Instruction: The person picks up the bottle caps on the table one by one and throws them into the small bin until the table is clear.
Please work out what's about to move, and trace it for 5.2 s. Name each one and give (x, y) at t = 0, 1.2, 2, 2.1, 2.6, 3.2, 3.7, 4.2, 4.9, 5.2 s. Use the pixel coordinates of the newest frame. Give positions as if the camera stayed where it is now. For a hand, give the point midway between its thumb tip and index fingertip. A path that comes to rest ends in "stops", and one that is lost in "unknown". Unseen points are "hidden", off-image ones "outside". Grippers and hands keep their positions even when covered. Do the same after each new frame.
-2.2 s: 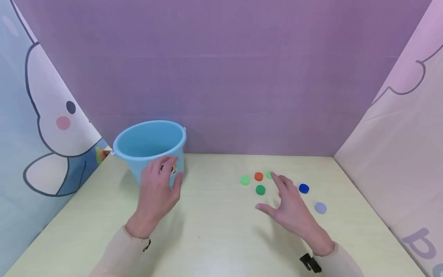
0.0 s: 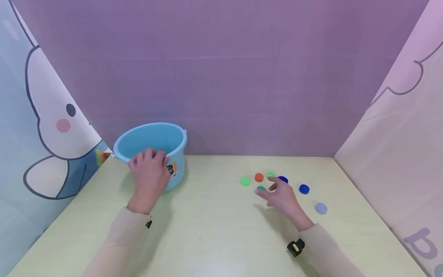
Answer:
light blue plastic bucket: (152, 155) (162, 160) (169, 163) (170, 163) (170, 164) (174, 165) (179, 166) (185, 168) (189, 169) (192, 170)
dark green bottle cap: (261, 189) (261, 189) (260, 190) (260, 190) (260, 191) (258, 188) (256, 186) (252, 181) (252, 173) (252, 171)
left hand: (164, 158) (172, 166) (179, 171) (180, 171) (181, 173) (185, 174) (187, 176) (190, 179) (192, 181) (194, 182)
right hand: (262, 184) (259, 189) (259, 192) (259, 192) (260, 192) (258, 189) (255, 187) (252, 182) (251, 175) (250, 173)

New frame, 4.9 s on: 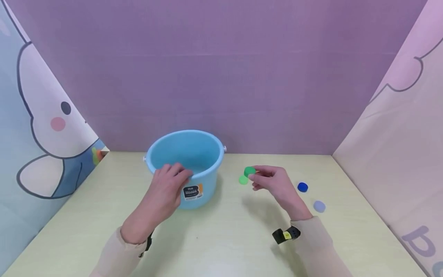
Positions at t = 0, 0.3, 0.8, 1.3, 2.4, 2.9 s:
light blue plastic bucket: (186, 168) (189, 168) (196, 171) (200, 172) (205, 177) (204, 177)
dark green bottle cap: (250, 172) (249, 169) (251, 165) (248, 165) (248, 163) (240, 156)
left hand: (189, 179) (191, 181) (196, 185) (200, 188) (201, 196) (201, 196)
right hand: (248, 173) (248, 171) (251, 168) (247, 168) (247, 165) (239, 158)

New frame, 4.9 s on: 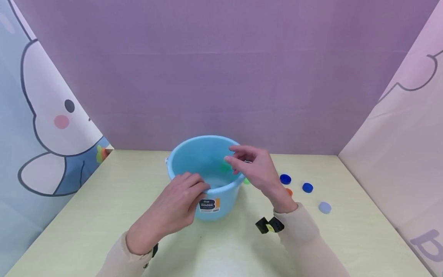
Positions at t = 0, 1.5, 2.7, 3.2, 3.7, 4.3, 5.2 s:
right hand: (227, 155) (253, 155) (261, 156) (254, 164) unknown

